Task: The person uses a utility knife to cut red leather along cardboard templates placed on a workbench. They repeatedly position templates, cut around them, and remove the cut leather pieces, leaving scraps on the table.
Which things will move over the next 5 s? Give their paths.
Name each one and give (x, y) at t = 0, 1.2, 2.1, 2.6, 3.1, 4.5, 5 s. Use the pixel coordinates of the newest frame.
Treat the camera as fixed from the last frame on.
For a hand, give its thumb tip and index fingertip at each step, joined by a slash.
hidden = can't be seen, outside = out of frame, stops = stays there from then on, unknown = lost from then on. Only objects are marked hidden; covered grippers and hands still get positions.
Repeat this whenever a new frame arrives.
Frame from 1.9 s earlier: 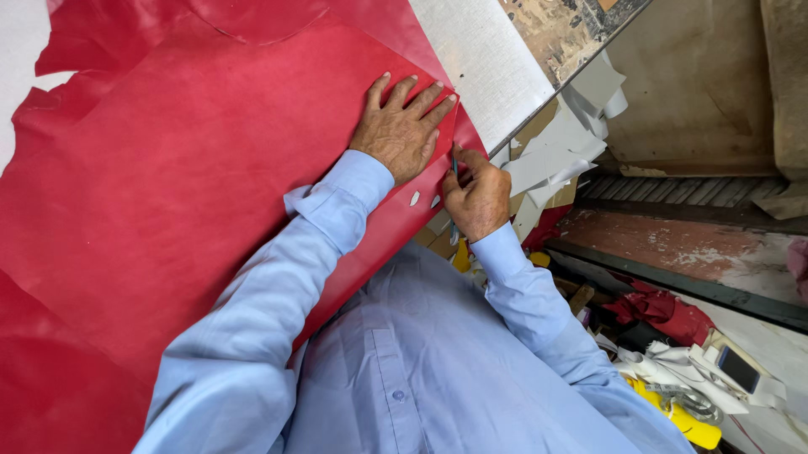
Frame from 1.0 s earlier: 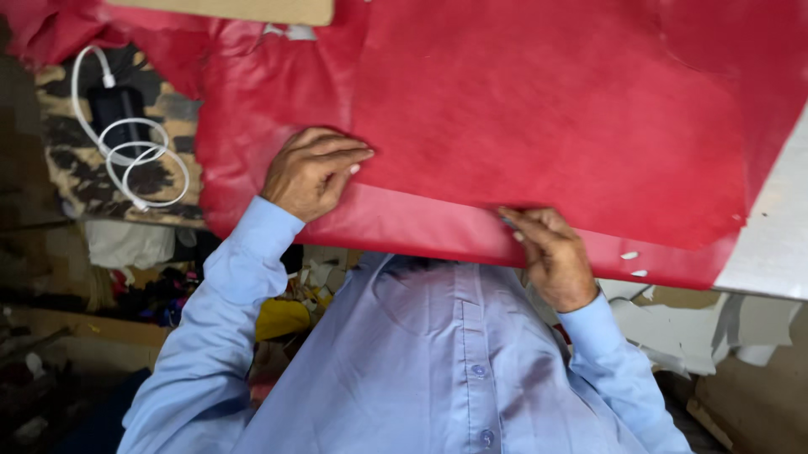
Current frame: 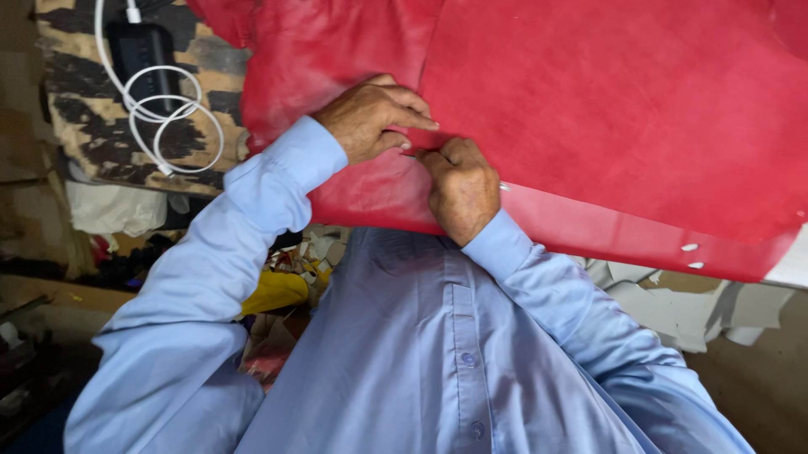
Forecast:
teal utility knife: (423, 158) (547, 194) (537, 190) (532, 188) (574, 204) (785, 249) (807, 163)
large red leather panel: (606, 101) (597, 116) (597, 114) (604, 114) (592, 114) (587, 83) (565, 91)
left hand: (404, 150)/(432, 128) (500, 216)/(529, 170) (480, 212)/(506, 165) (482, 218)/(512, 171) (475, 217)/(504, 178) (551, 228)/(582, 179) (565, 228)/(577, 180)
right hand: (431, 166)/(416, 152) (561, 208)/(549, 189) (504, 189)/(494, 172) (549, 204)/(534, 183) (591, 221)/(575, 197) outside/(789, 243) outside/(799, 153)

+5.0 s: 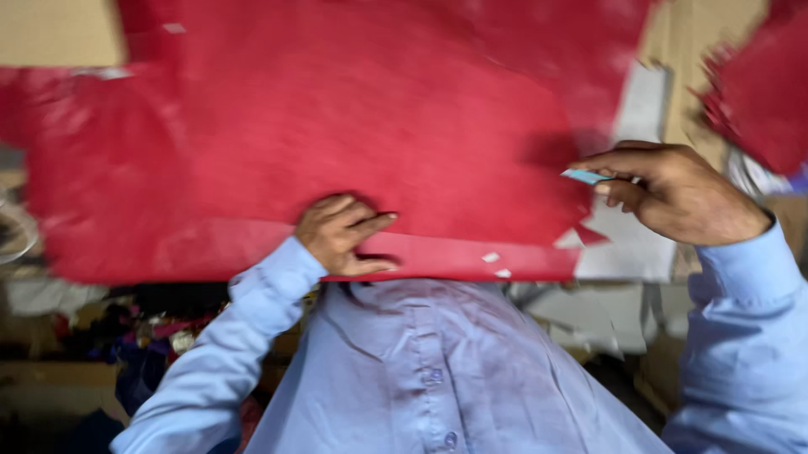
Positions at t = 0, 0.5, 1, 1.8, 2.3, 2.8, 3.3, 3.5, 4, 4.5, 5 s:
teal utility knife: (587, 177) (407, 191) (258, 202) (252, 109) (276, 4) outside (399, 41) (386, 19) outside outside (245, 0)
large red leather panel: (372, 132) (419, 146) (409, 166) (372, 130) (367, 100) (344, 116) (371, 137) (363, 156) (360, 137) (361, 121) (337, 149)
left hand: (397, 260)/(390, 213) (329, 225)/(309, 209) (327, 226)/(306, 211) (313, 215)/(291, 204) (310, 213)/(293, 203) (316, 151)/(309, 131) (296, 50)/(271, 26) (291, 56)/(260, 23) (287, 58)/(253, 21) (287, 57)/(253, 21) (288, 69)/(248, 20)
right hand: (612, 197)/(579, 168) (323, 160)/(282, 176) (280, 177)/(253, 197) (267, 85)/(247, 100) outside (364, 0)/outside (410, 60)/(393, 29) (308, 29)/(277, 3) outside outside (271, 12)/outside

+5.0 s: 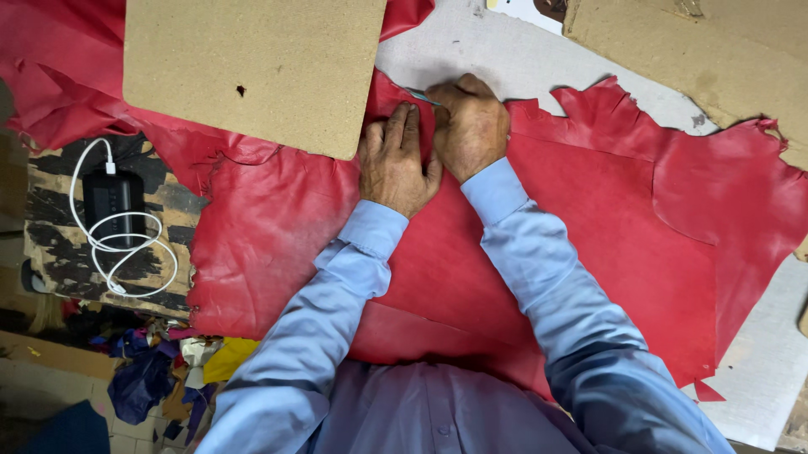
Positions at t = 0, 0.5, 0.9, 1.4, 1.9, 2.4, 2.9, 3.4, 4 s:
teal utility knife: (423, 97) (443, 107) (494, 128) (502, 124) (511, 106) (502, 125) (553, 127) (626, 144) (719, 159)
large red leather panel: (486, 259) (496, 252) (506, 253) (524, 239) stops
jagged red leather scrap: (707, 177) (707, 177) (707, 177) (718, 185) (743, 181) (716, 185) (736, 183) (784, 197) (736, 170)
left hand: (434, 159)/(413, 111) (437, 150)/(412, 112) (444, 147)/(418, 109) (481, 103)/(486, 94) (483, 104)/(487, 92) (472, 114)/(476, 108) (475, 88)/(470, 83) (480, 74)/(478, 69) (492, 53)/(490, 43)
right hand: (443, 111)/(429, 92) (462, 127)/(450, 115) (518, 143)/(505, 130) (523, 135)/(509, 124) (536, 119)/(522, 109) (522, 133)/(511, 125) (571, 140)/(564, 129) (651, 162)/(639, 147) (745, 171)/(735, 159)

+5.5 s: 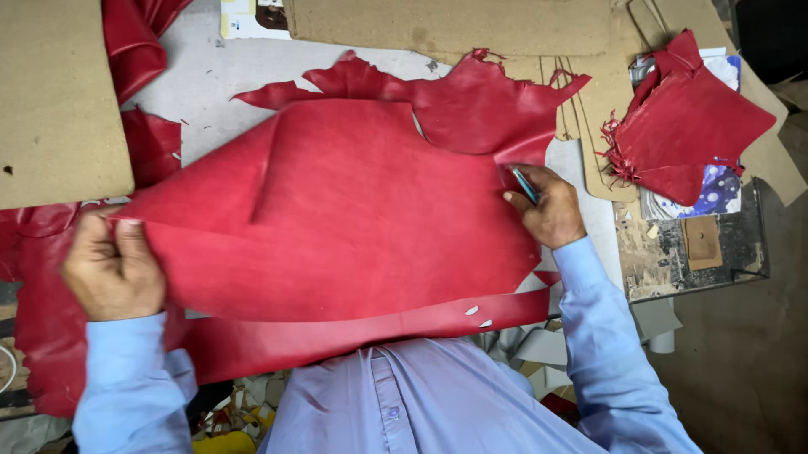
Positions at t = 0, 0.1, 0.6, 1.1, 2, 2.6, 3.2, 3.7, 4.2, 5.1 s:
teal utility knife: (525, 185) (523, 181) (477, 157) (480, 140) (613, 231) (441, 236) (581, 220) outside outside (441, 128)
large red leather panel: (347, 214) (331, 213) (303, 223) (299, 226) (447, 231) (349, 240) (459, 224) (702, 149) outside (642, 50)
jagged red leather scrap: (480, 107) (483, 112) (440, 110) (433, 100) (448, 107) stops
large cardboard template: (57, 101) (57, 101) (57, 101) (57, 101) (57, 101) (57, 101) outside (95, 103) (61, 71) outside
left hand: (128, 224)/(134, 236) (116, 223)/(115, 240) (402, 204)/(395, 172) (454, 182)/(447, 173) (356, 273)/(351, 232) (48, 253)/(59, 231) (72, 198)/outside (74, 196)/(74, 193) (55, 193)/(46, 179) (19, 155)/(17, 139)
right hand: (507, 197)/(514, 169) (505, 190)/(511, 162) (464, 167)/(464, 143) (460, 159)/(467, 149) (585, 217)/(584, 210) (419, 234)/(440, 215) (528, 228)/(526, 169) (737, 148)/(756, 109) outside (445, 144)/(447, 109)

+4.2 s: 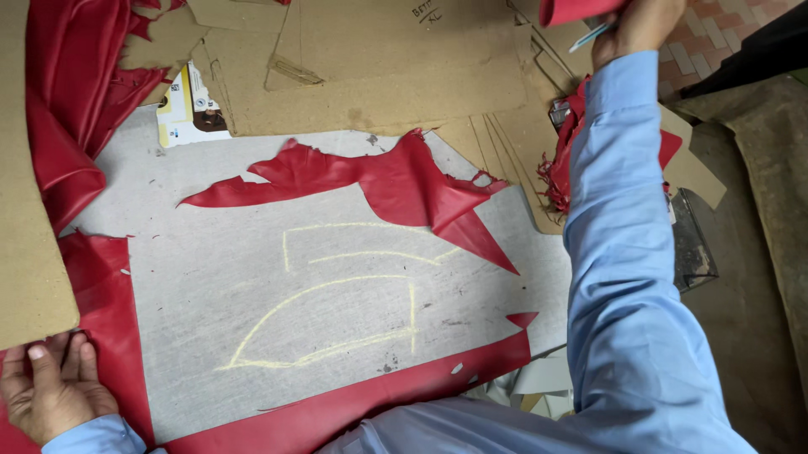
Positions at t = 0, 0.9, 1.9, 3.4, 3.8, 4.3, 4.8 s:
teal utility knife: (591, 35) (390, 210) (444, 265) (444, 265) (413, 247) (470, 252) (512, 240)
large red leather panel: (574, 10) (538, 133) stops
jagged red leather scrap: (404, 183) (404, 183) (404, 183) (404, 183) (377, 188) (374, 222) (357, 320)
large cardboard template: (25, 240) outside (638, 288) (603, 365) stops
left hand: (29, 345)/(20, 332) outside (367, 429)/(376, 397) outside (141, 436)/(77, 442) (317, 232)/(303, 182) (326, 337)/(323, 337)
right hand: outside (400, 218)/(395, 189) (664, 345)/(709, 327) (502, 330)/(504, 319) (416, 260)/(437, 231) (478, 256)/(479, 242) (445, 307)/(455, 288)

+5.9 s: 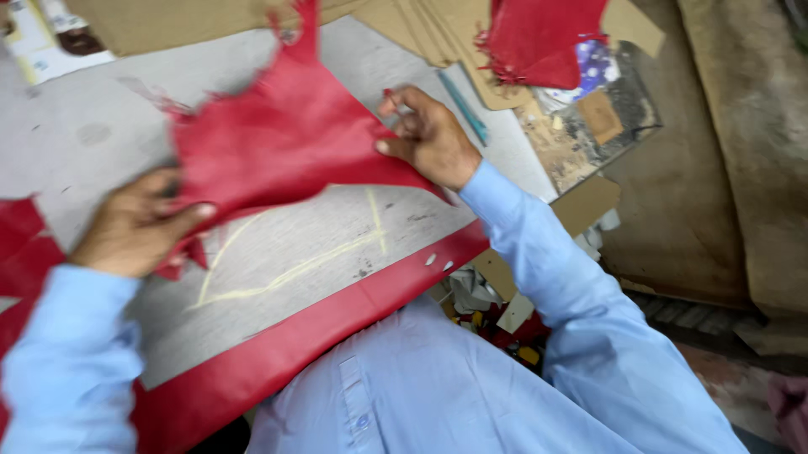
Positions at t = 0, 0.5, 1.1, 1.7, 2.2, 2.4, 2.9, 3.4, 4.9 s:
jagged red leather scrap: (284, 139) (307, 194) (323, 179) (333, 172) (311, 186) (308, 198) (325, 178) (308, 187) (311, 196)
small rectangular cardboard template: (601, 116) (601, 116) (601, 116) (606, 113) (667, 160) (595, 96) (540, 107) (511, 99) (260, 199)
left hand: (211, 217)/(199, 185) (237, 261)/(210, 247) (378, 253)/(337, 184) (398, 233)/(347, 160) (395, 234)/(343, 167) (394, 237)/(347, 169) (328, 271)/(272, 219) (311, 282)/(251, 237) (248, 227)/(255, 210)
right hand: (384, 149)/(387, 119) (326, 267)/(330, 170) (442, 173)/(466, 117) (593, 137)/(620, 123) (668, 196)/(678, 186) (601, 165)/(607, 138) (536, 174)/(566, 134) (545, 138)/(555, 127) (379, 223)/(377, 208)

